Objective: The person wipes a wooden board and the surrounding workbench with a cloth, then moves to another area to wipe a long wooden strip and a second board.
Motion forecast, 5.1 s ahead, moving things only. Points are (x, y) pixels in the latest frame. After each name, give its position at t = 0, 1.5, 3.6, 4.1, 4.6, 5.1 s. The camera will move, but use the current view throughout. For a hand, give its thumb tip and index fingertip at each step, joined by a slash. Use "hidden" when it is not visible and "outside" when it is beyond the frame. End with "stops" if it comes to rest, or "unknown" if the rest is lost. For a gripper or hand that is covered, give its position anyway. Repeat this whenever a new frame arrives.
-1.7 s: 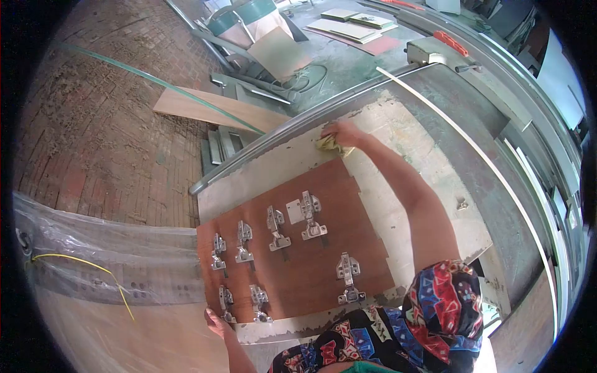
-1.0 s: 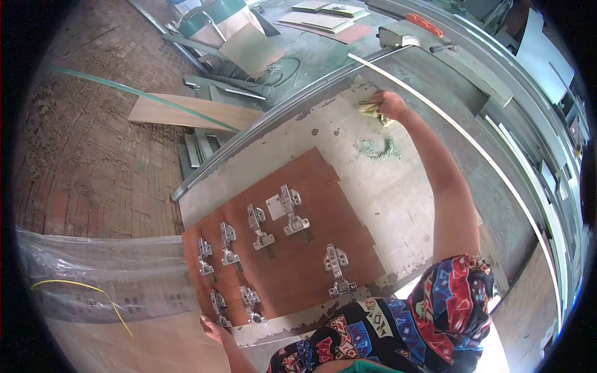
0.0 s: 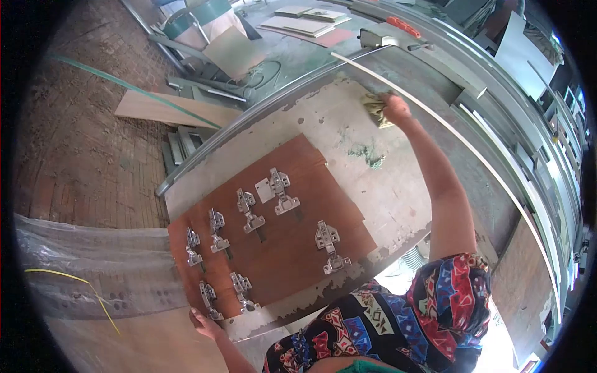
yellowish wiping cloth: (377, 109) (344, 138) (436, 250) (439, 243) (464, 221) (387, 185)
right hand: (386, 107)/(379, 96) (344, 152)/(342, 146) (445, 243)/(448, 240) (454, 241)/(456, 234) (493, 181)/(494, 155) (396, 205)/(394, 182)

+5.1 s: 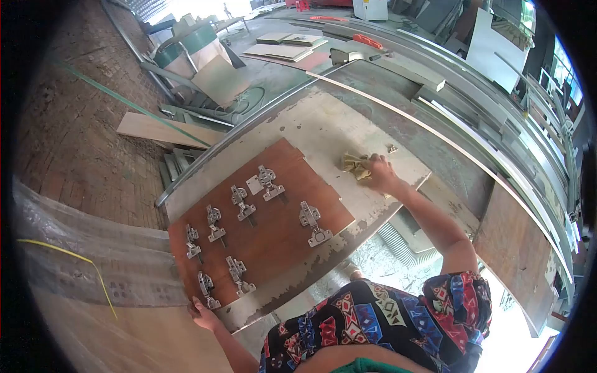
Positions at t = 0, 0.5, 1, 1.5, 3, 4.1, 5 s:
yellowish wiping cloth: (355, 165) (358, 165) (379, 152) (428, 142) (400, 109) (353, 134) (405, 169)
small metal hinge plate: (392, 148) (392, 148) (392, 148) (392, 148) hidden hidden (333, 170)
left hand: (194, 300)/(191, 301) (193, 300)/(191, 300) (221, 272)/(209, 266) (393, 155)/(390, 143) (342, 168)/(340, 164) (340, 166)/(340, 164) (337, 170)/(338, 167)
right hand: (365, 180)/(361, 161) (373, 178)/(363, 171) (384, 152)/(381, 144) (437, 153)/(432, 146) (409, 107)/(403, 101) (361, 135)/(353, 136) (398, 165)/(394, 163)

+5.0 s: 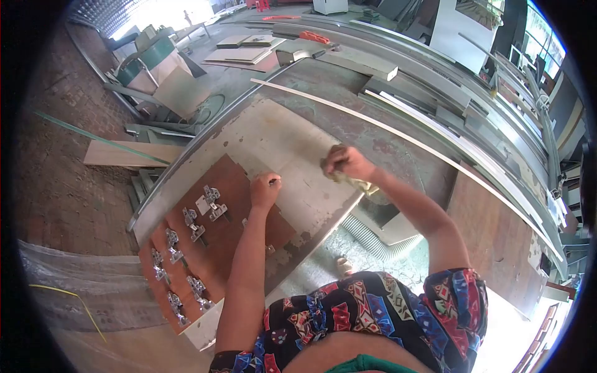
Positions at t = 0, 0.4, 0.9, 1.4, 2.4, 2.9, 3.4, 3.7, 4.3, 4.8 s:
yellowish wiping cloth: (343, 174) (330, 190) (270, 104) (250, 99) (305, 100) (361, 124) (352, 140) (354, 139) (399, 171) (432, 182)
right hand: (335, 171)/(330, 170) (331, 191)/(320, 186) (263, 94)/(257, 93) (234, 112)/(231, 108) (282, 108)/(293, 101) (345, 132)/(355, 128) (311, 145)/(310, 134) (326, 139)/(324, 126) (393, 154)/(396, 152) (438, 171)/(447, 162)

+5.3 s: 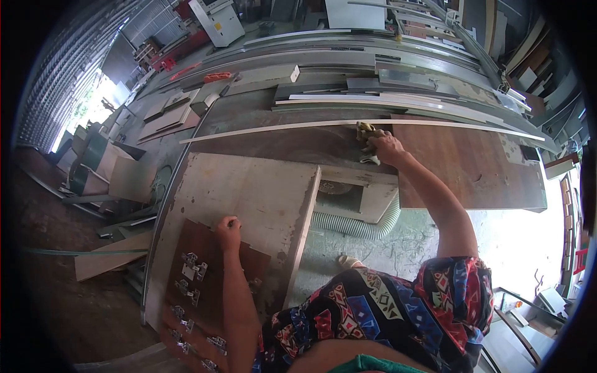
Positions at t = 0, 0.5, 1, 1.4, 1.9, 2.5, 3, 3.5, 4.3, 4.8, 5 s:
yellowish wiping cloth: (368, 139) (339, 148) (331, 158) (307, 151) (362, 168) (341, 213) (330, 211) (348, 221) (314, 135) (300, 144) (303, 140)
right hand: (378, 151)/(368, 139) (355, 154)/(342, 149) (341, 160)/(328, 155) (318, 160)/(310, 155) (367, 170)/(358, 164) (337, 208)/(340, 201) (333, 198)/(336, 201) (345, 204)/(347, 199) (327, 95)/(313, 103) (289, 166)/(293, 139) (291, 153)/(289, 142)

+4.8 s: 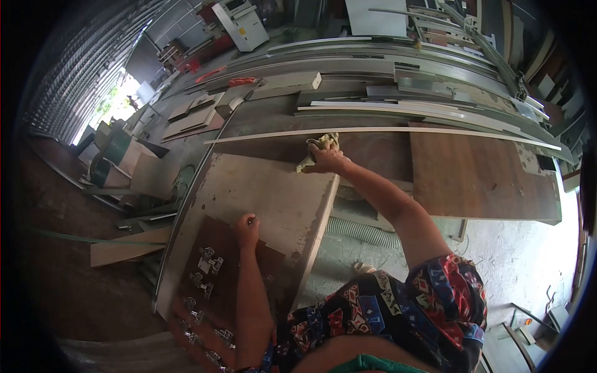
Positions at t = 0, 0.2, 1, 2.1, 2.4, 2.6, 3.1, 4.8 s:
yellowish wiping cloth: (319, 149) (323, 145) (310, 147) (376, 144) (387, 147) (390, 163) (355, 165) (412, 223)
left hand: (256, 221)/(253, 217) (256, 221)/(253, 217) (255, 220)/(253, 216) (256, 219)/(253, 216) (256, 219)/(253, 215) (255, 219)/(253, 216) (256, 219)/(253, 216) (325, 279)/(307, 242)
right hand: (308, 169)/(313, 144) (310, 158)/(309, 147) (310, 151)/(302, 142) (378, 148)/(376, 140) (387, 157)/(391, 151) (389, 174)/(390, 169) (351, 169)/(347, 166) (408, 236)/(411, 231)

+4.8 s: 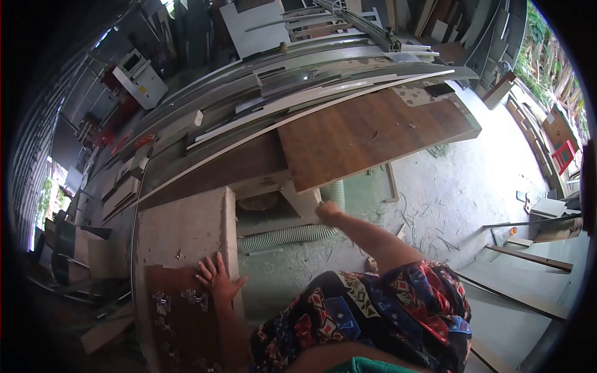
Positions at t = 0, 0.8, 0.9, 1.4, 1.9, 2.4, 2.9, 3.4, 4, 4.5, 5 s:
yellowish wiping cloth: (320, 205) (304, 157) (298, 152) (300, 161) (431, 116) (491, 139) (351, 133) (288, 144) (409, 99) (327, 130) (290, 127)
left hand: (247, 281)/(217, 255) (247, 277)/(214, 253) (247, 276)/(215, 253) (274, 235)/(241, 220) (309, 183)/(288, 183) (311, 185)/(288, 187) (311, 183)/(294, 184) (311, 183)/(294, 182) (309, 180)/(298, 178) (309, 178)/(296, 180) (309, 181)/(294, 185)
right hand: (321, 218)/(322, 213) (309, 153)/(302, 141) (298, 160)/(294, 148) (300, 175)/(290, 167) (429, 119)/(426, 113) (489, 133)/(488, 133) (350, 142)/(345, 133) (293, 149)/(284, 143) (412, 99)/(411, 95) (333, 132)/(329, 124) (286, 131)/(280, 128)

